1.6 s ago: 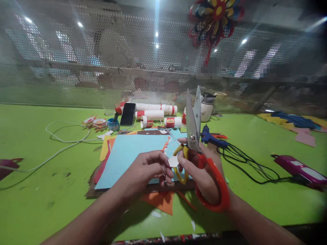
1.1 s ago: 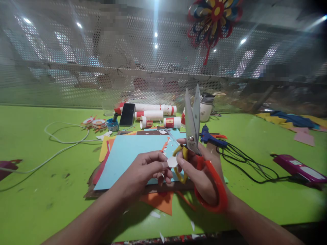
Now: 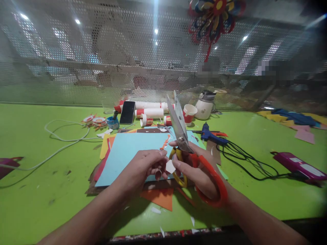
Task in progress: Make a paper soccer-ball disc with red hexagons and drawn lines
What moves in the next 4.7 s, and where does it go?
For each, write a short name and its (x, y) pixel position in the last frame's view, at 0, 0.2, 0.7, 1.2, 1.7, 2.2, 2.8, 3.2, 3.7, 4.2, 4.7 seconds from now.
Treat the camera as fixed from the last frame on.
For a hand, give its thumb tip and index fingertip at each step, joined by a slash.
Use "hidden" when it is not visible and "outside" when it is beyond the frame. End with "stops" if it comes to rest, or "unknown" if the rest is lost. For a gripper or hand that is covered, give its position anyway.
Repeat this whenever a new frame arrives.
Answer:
scissors with red and yellow handles: (186, 151) (186, 150) (188, 144) (190, 147) (191, 145) (188, 149) (190, 149) (189, 149) (188, 145) (184, 146) (183, 147)
small red paper hexagon with white back: (170, 166) (170, 165) (174, 163) (174, 165) (172, 161) (170, 158) (171, 157) (170, 158) (173, 156) (164, 152) (166, 155)
left hand: (167, 152)/(171, 165) (169, 158)/(169, 162) (174, 165)/(173, 160) (171, 162)/(172, 163) (173, 159)/(166, 165) (170, 155)/(165, 162) (168, 158)/(172, 160) (167, 160)/(169, 153) (169, 156)/(171, 157) (168, 155)/(168, 145) (170, 159)/(168, 150)
right hand: (174, 159)/(170, 146) (174, 158)/(170, 145) (176, 154)/(173, 142) (178, 157)/(174, 143) (181, 150)/(177, 140) (176, 157)/(174, 143) (177, 158)/(175, 142) (176, 157)/(174, 142) (178, 151)/(173, 143) (174, 153)/(171, 146) (173, 156)/(171, 146)

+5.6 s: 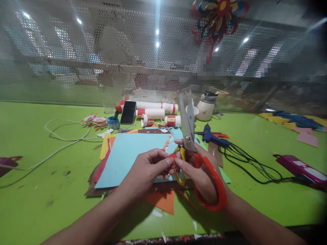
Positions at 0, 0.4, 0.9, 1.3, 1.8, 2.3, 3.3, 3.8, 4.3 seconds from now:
scissors with red and yellow handles: (191, 150) (187, 149) (177, 159) stops
small red paper hexagon with white back: (173, 160) (165, 153) (156, 142) stops
left hand: (177, 158)/(174, 164) (168, 150)/(165, 155) (160, 144)/(156, 146) (158, 144)/(157, 143) stops
right hand: (177, 158)/(175, 144) (178, 156)/(174, 144) (176, 169)/(168, 165) (176, 173)/(171, 171) (176, 173)/(165, 164) (176, 175)/(165, 163) (175, 171)/(163, 163) (174, 171)/(164, 162) (173, 169)/(165, 164)

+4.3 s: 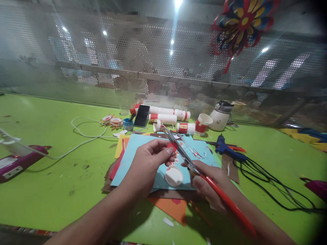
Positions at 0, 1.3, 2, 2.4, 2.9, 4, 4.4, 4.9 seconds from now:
scissors with red and yellow handles: (194, 169) (193, 160) stops
small red paper hexagon with white back: (172, 147) (169, 146) (182, 158) (190, 165) (196, 175) (194, 169) stops
left hand: (177, 149)/(175, 148) (170, 145)/(168, 147) (189, 162)/(184, 155) (195, 172)/(192, 160) (199, 185)/(199, 174) (195, 178)/(192, 166) (194, 176)/(192, 169) (185, 175)/(191, 160)
right hand: (191, 177)/(180, 171) (193, 164)/(193, 156) (184, 159)/(186, 162) (191, 163)/(194, 168) (197, 172)/(200, 175) (200, 171)/(200, 175) (198, 169)/(201, 176) (197, 168)/(200, 176)

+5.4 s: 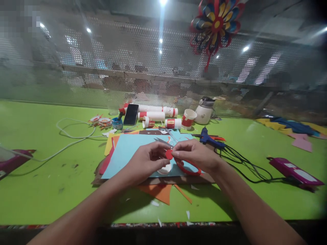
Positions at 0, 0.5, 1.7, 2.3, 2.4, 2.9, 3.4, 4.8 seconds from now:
small red paper hexagon with white back: (169, 154) (168, 153) (169, 148) (176, 138) (177, 138) (175, 140) (174, 142) (165, 149)
white paper-cup bottom disc: (165, 168) (165, 168) (168, 164) (159, 145) (161, 146) (161, 149) (161, 148) (159, 137)
left hand: (171, 163)/(172, 153) (173, 158)/(171, 150) (173, 174)/(167, 162) (160, 138)/(161, 142) (160, 139)/(162, 143) (167, 153)/(164, 135) (160, 140)/(166, 143) (159, 143)/(157, 126)
right hand: (172, 155)/(174, 159) (170, 153)/(173, 157) (169, 147)/(167, 146) (177, 136)/(179, 142) (177, 137)/(179, 142) (175, 138)/(178, 143) (175, 141)/(176, 146) (171, 153)/(167, 153)

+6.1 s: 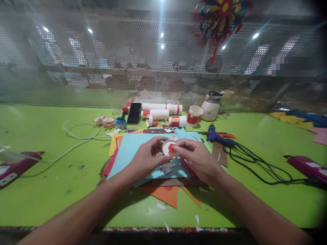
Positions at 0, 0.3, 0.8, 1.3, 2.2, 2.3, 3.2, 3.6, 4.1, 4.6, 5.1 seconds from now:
small red paper hexagon with white back: (172, 148) (171, 149) (166, 152) (167, 154) (157, 160) stops
white paper-cup bottom disc: (169, 148) (168, 148) (167, 149) (168, 152) (163, 162) stops
blue hot glue gun: (217, 137) (217, 137) (217, 137) (217, 137) (215, 135) (220, 130) (187, 145) (186, 151) (184, 153) stops
left hand: (175, 156)/(170, 141) (172, 154)/(166, 141) (170, 156)/(168, 154) (172, 152)/(166, 159) (160, 159)/(156, 160) (160, 159)/(156, 159) (160, 158)/(154, 159) (160, 158)/(155, 159) stops
right hand: (173, 147)/(174, 150) (171, 148)/(173, 153) (170, 150)/(169, 152) (189, 131)/(189, 130) (217, 135)/(219, 131) (220, 132)/(221, 128) (192, 155)/(196, 159) (190, 159)/(196, 165) (186, 162)/(195, 168) (186, 162)/(191, 166) (187, 162)/(191, 167)

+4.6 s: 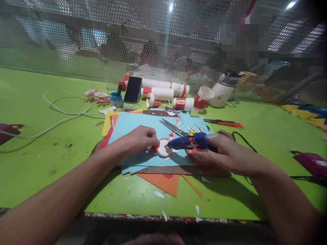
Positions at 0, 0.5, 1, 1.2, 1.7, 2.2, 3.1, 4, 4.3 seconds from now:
blue hot glue gun: (191, 142) (191, 142) (191, 142) (191, 142) (191, 142) (190, 142) (191, 140) (191, 143) (199, 135)
right hand: (193, 152)/(196, 156) (193, 151)/(196, 156) (192, 152)/(196, 158) (193, 151)/(193, 154) (194, 151)/(194, 154) (192, 150)/(193, 154) (192, 149)/(197, 154) (192, 151)/(196, 156) (201, 146)/(207, 152)

